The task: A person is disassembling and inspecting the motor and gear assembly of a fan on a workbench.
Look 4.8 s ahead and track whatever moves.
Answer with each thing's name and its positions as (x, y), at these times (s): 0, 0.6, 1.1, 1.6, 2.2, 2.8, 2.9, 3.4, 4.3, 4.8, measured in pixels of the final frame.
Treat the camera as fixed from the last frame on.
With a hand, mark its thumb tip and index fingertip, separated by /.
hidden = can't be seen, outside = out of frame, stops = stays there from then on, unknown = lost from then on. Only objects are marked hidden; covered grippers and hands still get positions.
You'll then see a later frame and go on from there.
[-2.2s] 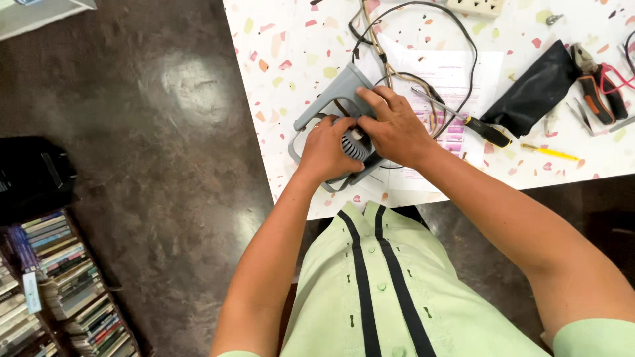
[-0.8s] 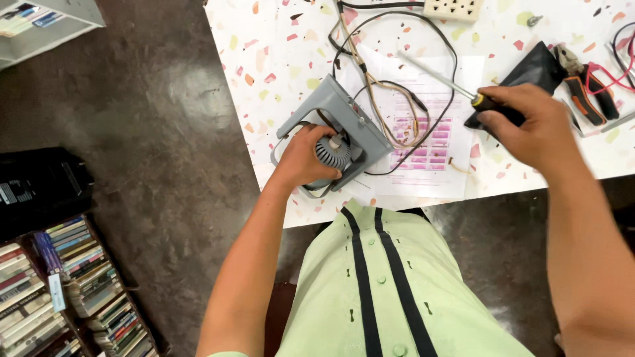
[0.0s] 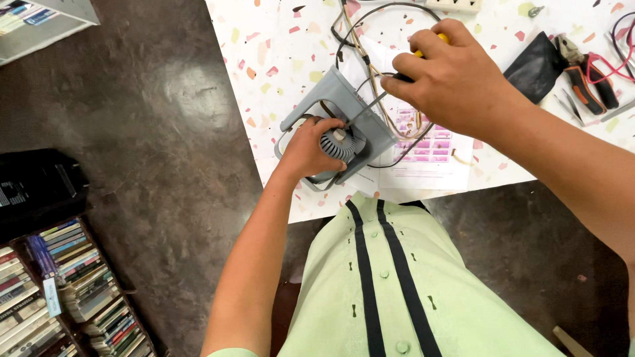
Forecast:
right hand: (417, 64)/(395, 84) (408, 65)/(406, 85) (398, 84)/(408, 82) (383, 79)/(416, 79) (415, 83)/(403, 79) (393, 76)/(398, 88) (382, 76)/(423, 76) (394, 80)/(400, 78) (389, 64)/(435, 74) (394, 78)/(410, 80)

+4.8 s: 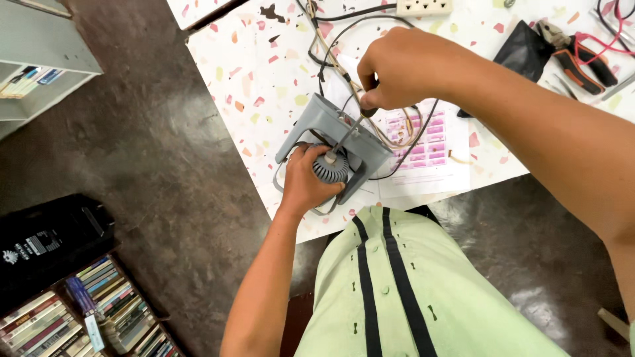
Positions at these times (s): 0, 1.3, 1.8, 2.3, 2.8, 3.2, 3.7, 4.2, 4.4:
gray fan motor assembly with stand: (331, 154) (332, 154) (331, 155) (330, 155) (332, 157) (329, 161) (320, 166) (323, 160) (323, 159)
black and yellow screwdriver: (364, 114) (353, 110) (350, 122) (397, 121) (500, 109) (455, 82) (431, 93) (345, 170) (345, 170)
left hand: (340, 185)/(329, 150) (341, 186)/(329, 150) (340, 184)/(329, 150) (343, 188)/(330, 149) (343, 195)/(310, 144) (341, 203)/(309, 161) (303, 197)/(276, 178) (286, 186)/(276, 174) (294, 185)/(275, 171)
right hand: (363, 103)/(379, 101) (366, 118)/(377, 99) (361, 119)/(379, 101) (413, 110)/(420, 102) (500, 116)/(518, 96) (455, 97)/(459, 74) (426, 109)/(435, 89) (319, 194)/(302, 170) (314, 190)/(292, 175)

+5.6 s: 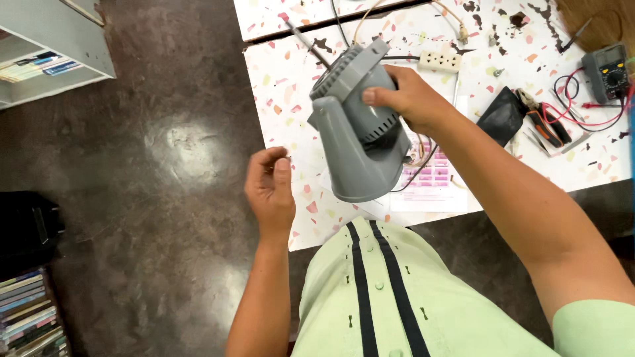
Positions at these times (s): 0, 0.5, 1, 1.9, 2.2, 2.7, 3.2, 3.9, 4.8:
gray fan motor assembly with stand: (357, 119) (422, 122) (438, 130) (372, 137) (379, 141) (373, 137) (374, 137) (337, 138) (285, 205)
left hand: (281, 161)/(284, 153) (338, 176)/(318, 150) (360, 166)/(338, 135) (318, 147)/(321, 119) (319, 157)/(326, 119) (343, 177)/(308, 114) (350, 170)/(325, 126) (278, 161)/(295, 143) (282, 169)/(297, 143)
right hand: (364, 95)/(357, 86) (400, 121)/(382, 105) (396, 131)/(382, 104) (380, 159)/(382, 98) (347, 178)/(371, 117) (341, 177)/(362, 118) (351, 180)/(364, 127) (426, 138)/(419, 112) (370, 199)/(355, 178)

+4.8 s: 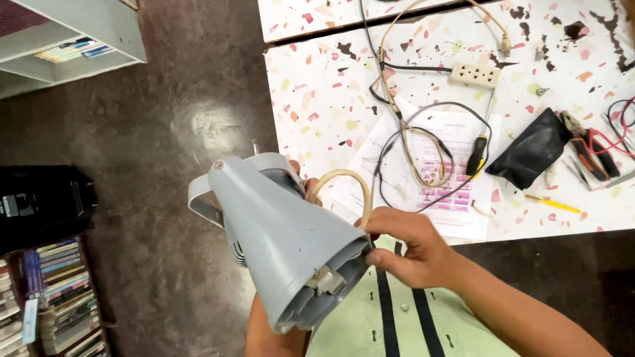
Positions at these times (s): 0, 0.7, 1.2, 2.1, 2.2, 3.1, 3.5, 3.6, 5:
gray fan motor assembly with stand: (283, 238) (340, 212) (342, 173) (358, 163) (368, 162) (382, 166) (380, 165) (378, 165) (384, 164)
left hand: (288, 189)/(307, 161) (277, 194)/(298, 143) (294, 220)/(289, 150) (399, 205)/(382, 172) (376, 203)/(351, 171) (363, 194)/(361, 171) (362, 195)/(360, 171) (361, 194)/(358, 171) (359, 186)/(360, 192)
right hand: (364, 256)/(351, 229) (385, 137)/(382, 151) (420, 210)/(412, 185) (418, 164)/(410, 146) (429, 161)/(414, 146) (410, 166)/(432, 150) (396, 188)/(426, 146) (395, 197)/(419, 151) (439, 159)/(436, 144)

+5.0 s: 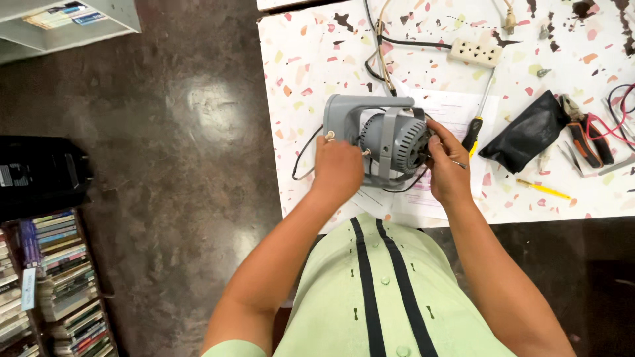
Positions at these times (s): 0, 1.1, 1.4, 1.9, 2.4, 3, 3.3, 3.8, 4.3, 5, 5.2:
gray fan motor assembly with stand: (377, 141) (364, 145) (360, 142) (361, 135) (356, 136) (357, 137) (357, 137) (352, 135) (366, 129) (344, 122) (332, 114)
left hand: (351, 163)/(351, 169) (344, 155)/(345, 151) (343, 159)/(345, 147) (333, 153)/(318, 135) (346, 148)/(341, 142) (351, 137)/(342, 143) (349, 149)/(346, 153) (325, 156)/(311, 133) (333, 153)/(318, 126) (370, 169)/(337, 105) (344, 160)/(322, 106)
right hand: (433, 137)/(431, 122) (422, 125)/(408, 125) (415, 128)/(403, 127) (420, 133)/(407, 130) (413, 137)/(401, 131) (410, 139)/(401, 130) (408, 140)/(399, 133) (406, 136)/(397, 128) (429, 123)/(419, 119) (331, 129)/(357, 109) (311, 140)/(338, 110)

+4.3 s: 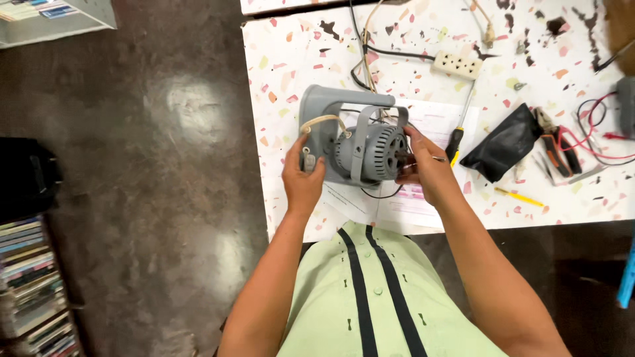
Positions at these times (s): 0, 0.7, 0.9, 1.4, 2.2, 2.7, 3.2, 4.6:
gray fan motor assembly with stand: (353, 137) (332, 131) (320, 123) (318, 140) (327, 134) stops
small metal screw: (519, 85) (519, 85) (519, 85) (519, 85) (496, 87) (363, 131) (357, 133) (357, 129)
left hand: (320, 160)/(305, 133) (358, 179)/(326, 113) (332, 168)/(310, 113) (318, 164)/(289, 120) (328, 159)/(300, 113) (346, 170)/(304, 111) (340, 165)/(303, 110) (344, 166)/(302, 115)
right hand: (416, 132)/(406, 128) (320, 139)/(346, 118) (298, 149)/(326, 119) (438, 133)/(434, 127) (496, 96)/(493, 92) (365, 141)/(366, 126) (363, 137)/(364, 127) (364, 130)/(364, 123)

